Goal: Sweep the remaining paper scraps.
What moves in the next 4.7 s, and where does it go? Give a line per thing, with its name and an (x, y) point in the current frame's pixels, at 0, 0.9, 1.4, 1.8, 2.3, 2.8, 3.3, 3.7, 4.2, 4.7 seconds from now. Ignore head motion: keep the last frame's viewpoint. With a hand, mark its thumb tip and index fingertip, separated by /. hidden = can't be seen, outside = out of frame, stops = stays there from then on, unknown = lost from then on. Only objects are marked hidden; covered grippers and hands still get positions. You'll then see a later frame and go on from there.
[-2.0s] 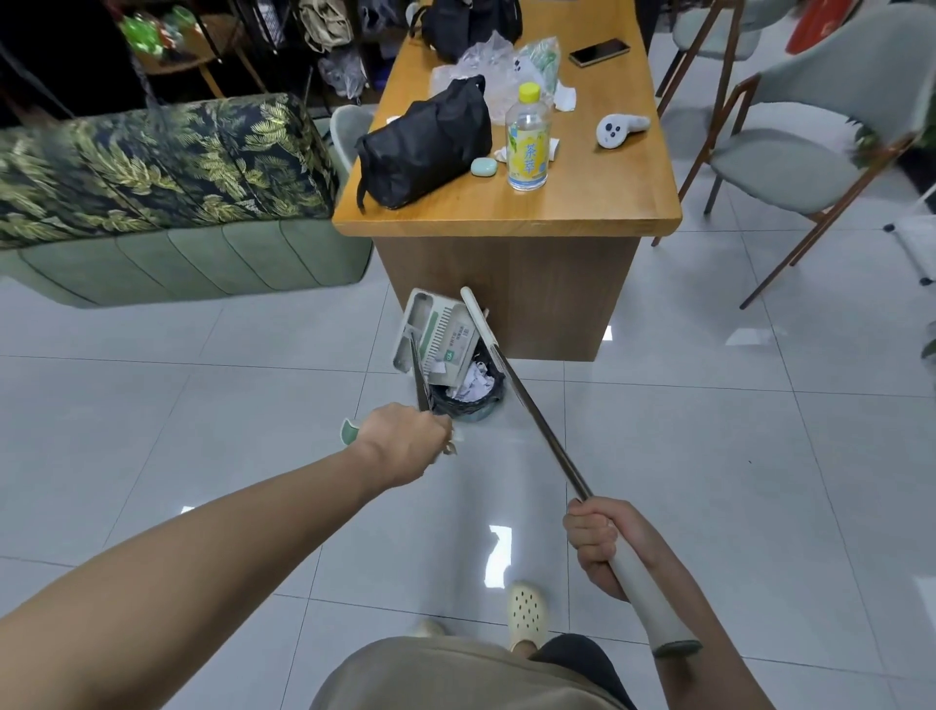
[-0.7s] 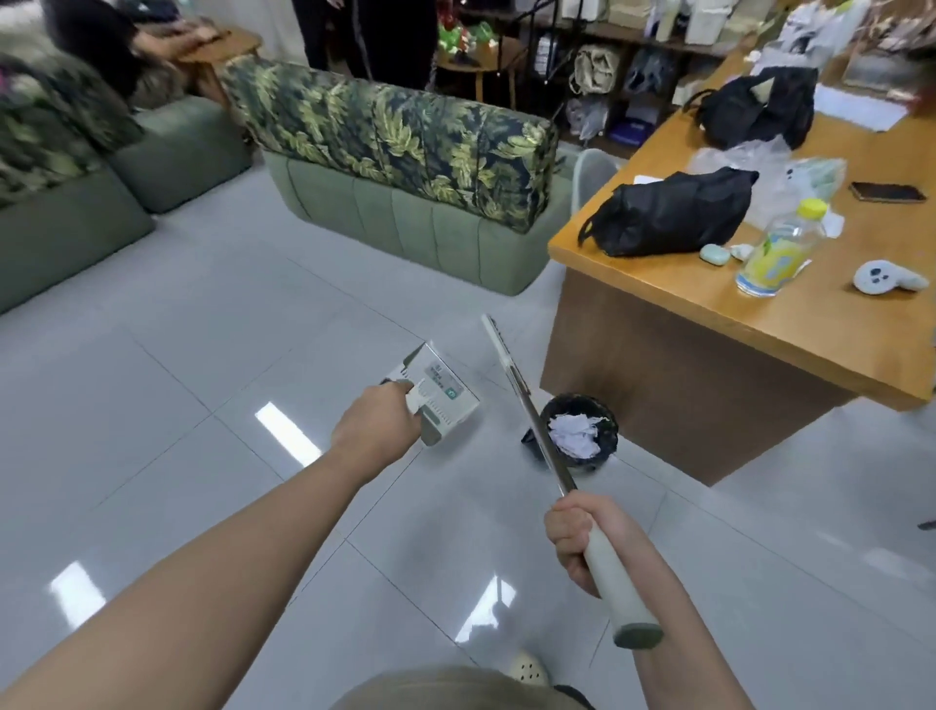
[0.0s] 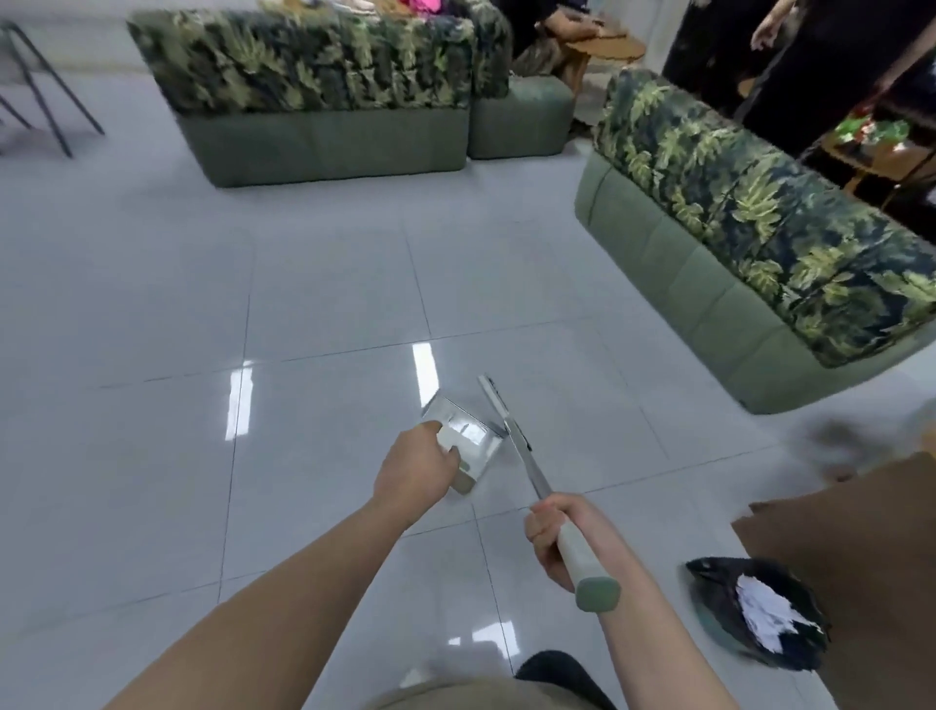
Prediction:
white long-handled dustpan: (467, 439) (126, 392) outside outside outside outside hidden hidden hidden hidden
broom with white and green grip: (529, 463) (144, 345) outside outside outside outside hidden hidden hidden hidden
left hand: (448, 449)/(445, 456) (95, 414)/(102, 419) outside outside outside outside unknown
right hand: (537, 526)/(556, 511) (177, 373)/(178, 361) outside outside outside outside unknown

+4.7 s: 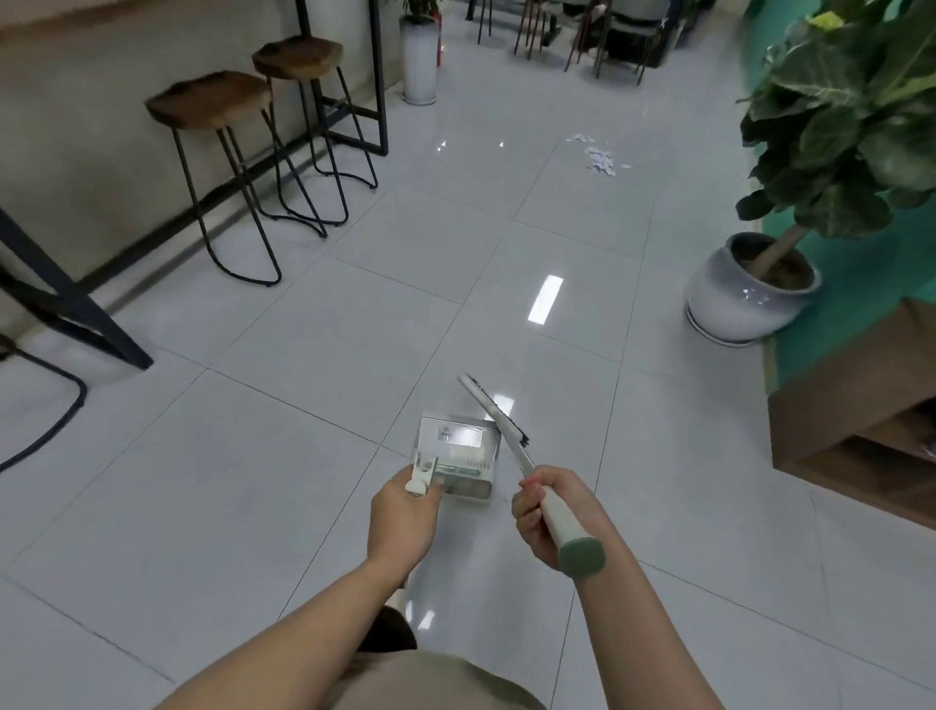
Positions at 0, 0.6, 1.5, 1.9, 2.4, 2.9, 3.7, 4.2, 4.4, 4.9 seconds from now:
white long-handled dustpan: (455, 457) (511, 199) (603, 108) (632, 78) (639, 41) (601, 20) (592, 4) outside outside (578, 7)
broom with white and green grip: (518, 451) (567, 188) (642, 93) (678, 71) (677, 53) (646, 37) (619, 3) (611, 3) (616, 11) (600, 34)
pile of white paper scraps: (598, 157) (598, 157) (598, 157) (598, 157) (598, 157) (598, 157) (599, 99) (589, 91) stops
left hand: (436, 480)/(439, 490) (506, 216)/(509, 219) (601, 108)/(601, 112) (633, 70)/(622, 85) (627, 42)/(627, 45) (593, 20)/(593, 22) (582, 2)/(584, 3) outside outside (576, 4)/(576, 5)
right hand: (518, 490)/(536, 492) (563, 212)/(575, 211) (643, 105)/(644, 103) (671, 75)/(670, 79) (674, 58)/(676, 50) (638, 40)/(641, 35) (609, 6)/(613, 1) (601, 5)/(602, 4) (606, 14)/(606, 14) (593, 33)/(593, 38)

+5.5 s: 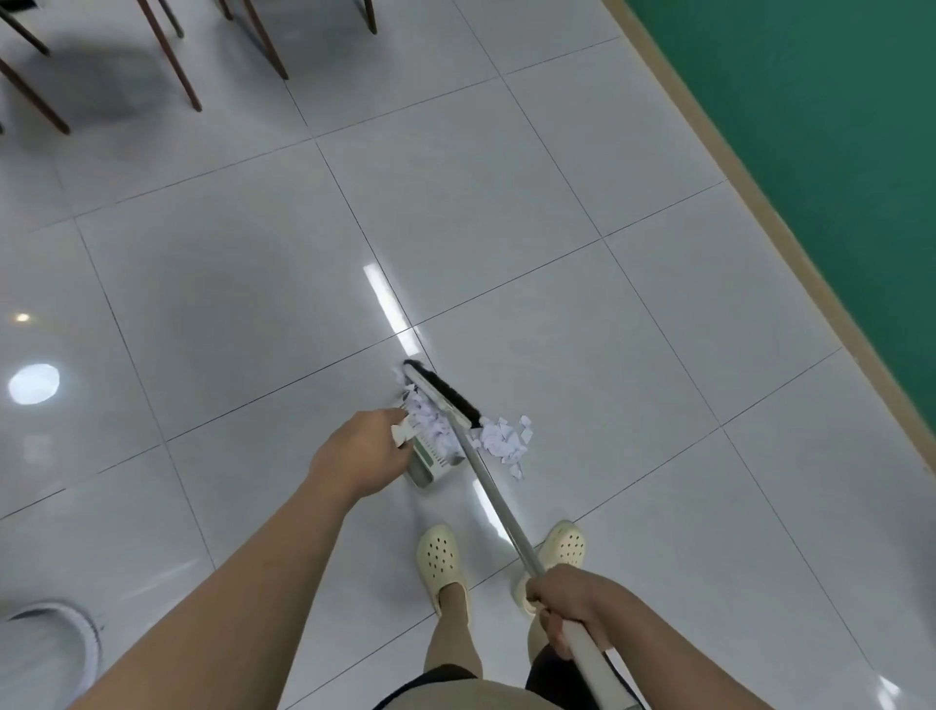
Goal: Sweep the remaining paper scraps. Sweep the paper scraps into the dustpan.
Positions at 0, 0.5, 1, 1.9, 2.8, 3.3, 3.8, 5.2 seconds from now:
white long-handled dustpan: (426, 447) (425, 484) (482, 539) (429, 580) (344, 554) (326, 533) (280, 539) (238, 578)
broom with white and green grip: (491, 490) (590, 510) (562, 605) (610, 701) outside (363, 698) (394, 669) (433, 608)
pile of white paper scraps: (439, 422) (441, 429) (482, 471) (452, 478) (394, 467) (371, 457) (327, 457) (321, 475)
left hand: (408, 438)/(412, 431) (390, 476)/(393, 481) (455, 529)/(454, 531) (339, 632)/(344, 607) outside outside outside (110, 673)/(100, 683)
right hand: (540, 609)/(539, 620) (607, 615)/(640, 642) (571, 706)/outside outside outside outside outside (408, 659)/(429, 665)

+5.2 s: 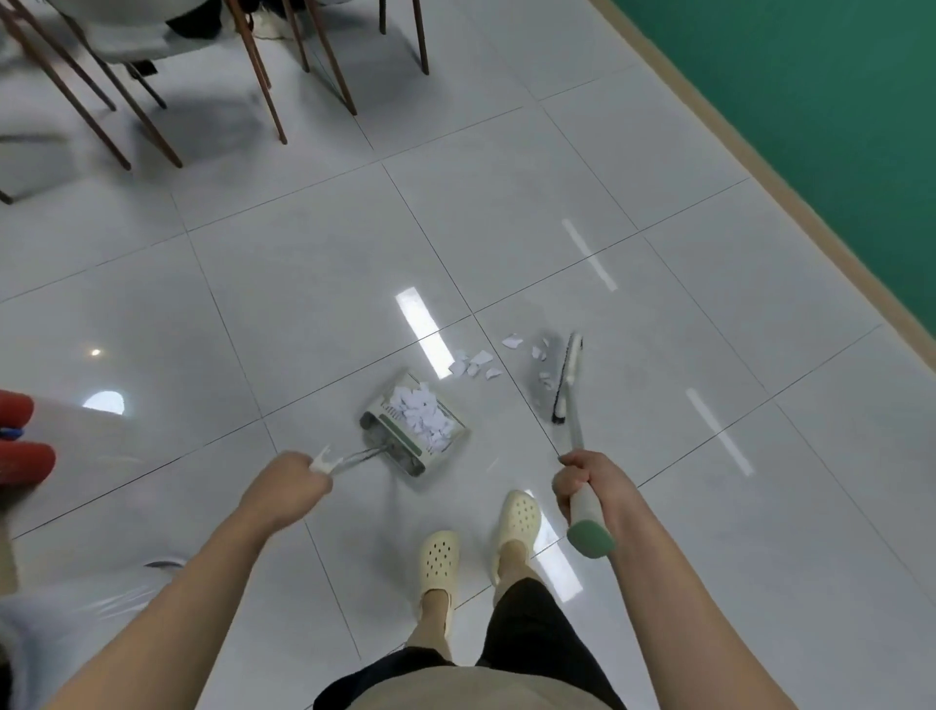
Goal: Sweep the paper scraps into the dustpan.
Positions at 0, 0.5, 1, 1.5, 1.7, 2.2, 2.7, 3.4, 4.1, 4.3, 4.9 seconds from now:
white long-handled dustpan: (408, 430) (477, 371) (491, 354) (484, 387) (494, 396) (490, 400) (465, 424) (501, 439) outside outside outside
broom with white and green grip: (575, 427) (592, 361) (571, 404) (637, 398) (643, 392) (583, 476) (620, 483) (671, 557) outside outside outside
pile of white paper scraps: (421, 414) (488, 357) (493, 337) (499, 382) (508, 389) (505, 392) (482, 417) (509, 427) outside outside outside
left hand: (328, 486)/(317, 499) (425, 331)/(419, 332) (447, 337)/(445, 339) (438, 384)/(423, 385) (462, 385)/(454, 384) (462, 388)/(458, 386) (392, 468)/(380, 465) (408, 549)/(390, 576) outside outside outside
right hand: (558, 468)/(576, 469) (582, 404)/(578, 404) (633, 469)/(631, 474) (683, 485)/(697, 487) (648, 448)/(656, 456) (638, 564)/(644, 557) (678, 620)/(707, 615) (670, 638)/(699, 654) outside outside outside

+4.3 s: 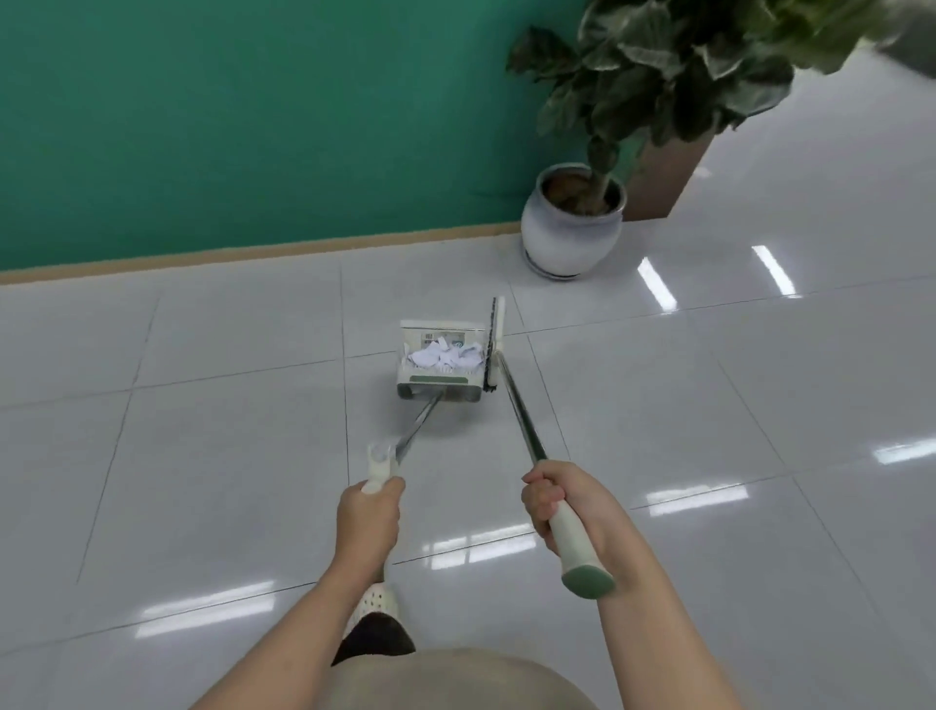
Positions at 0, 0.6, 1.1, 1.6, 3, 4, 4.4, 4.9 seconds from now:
white long-handled dustpan: (440, 369) (717, 217) outside outside outside outside outside outside
broom with white and green grip: (526, 427) (735, 304) outside outside outside outside outside outside
pile of white paper scraps: (445, 354) (732, 206) outside outside outside outside outside outside
left hand: (401, 487)/(391, 501) (642, 281)/(615, 293) (838, 268)/(827, 265) outside outside outside outside outside
right hand: (524, 488)/(558, 482) (709, 340)/(741, 349) (928, 312)/outside outside outside outside outside outside

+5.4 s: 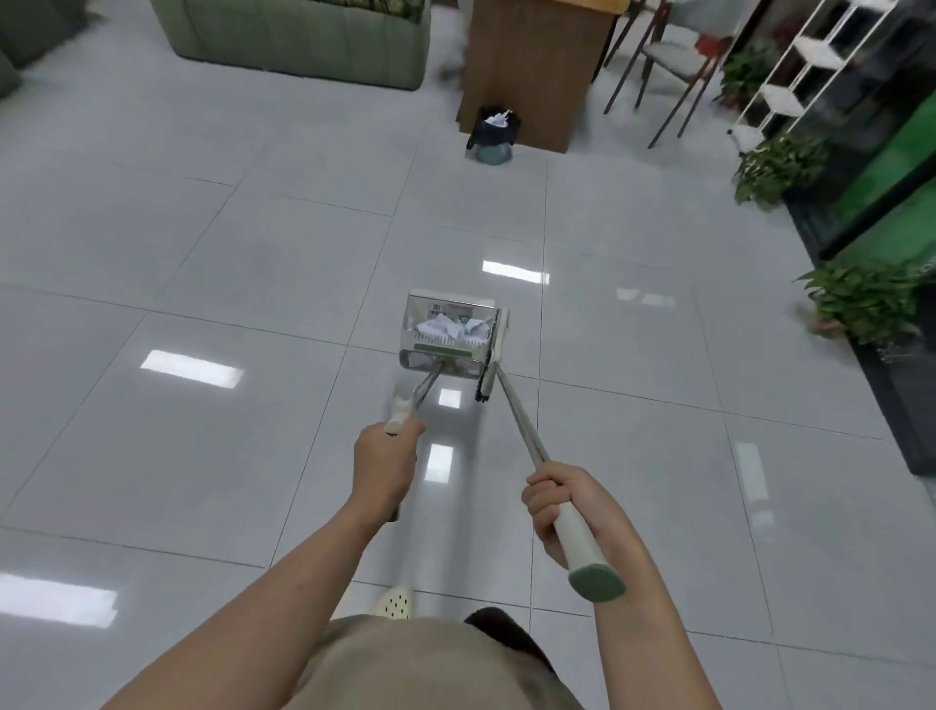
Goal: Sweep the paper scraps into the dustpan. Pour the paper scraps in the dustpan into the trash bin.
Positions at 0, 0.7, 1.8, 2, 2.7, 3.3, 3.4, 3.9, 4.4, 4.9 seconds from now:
white long-handled dustpan: (446, 341) (509, 92) outside outside outside outside outside outside outside outside
broom with white and green grip: (525, 427) (563, 108) outside outside outside outside outside outside (563, 18) (565, 28)
pile of white paper scraps: (452, 328) (511, 94) outside outside outside stops
left hand: (420, 425)/(405, 448) (490, 138)/(481, 150) outside outside outside outside outside outside outside outside
right hand: (524, 487)/(555, 486) (561, 135)/(577, 127) (578, 10)/(587, 3) (584, 9)/outside (583, 8)/(590, 1) (581, 6)/outside (582, 6)/outside outside (567, 42)/(577, 37) (575, 53)/(582, 45)

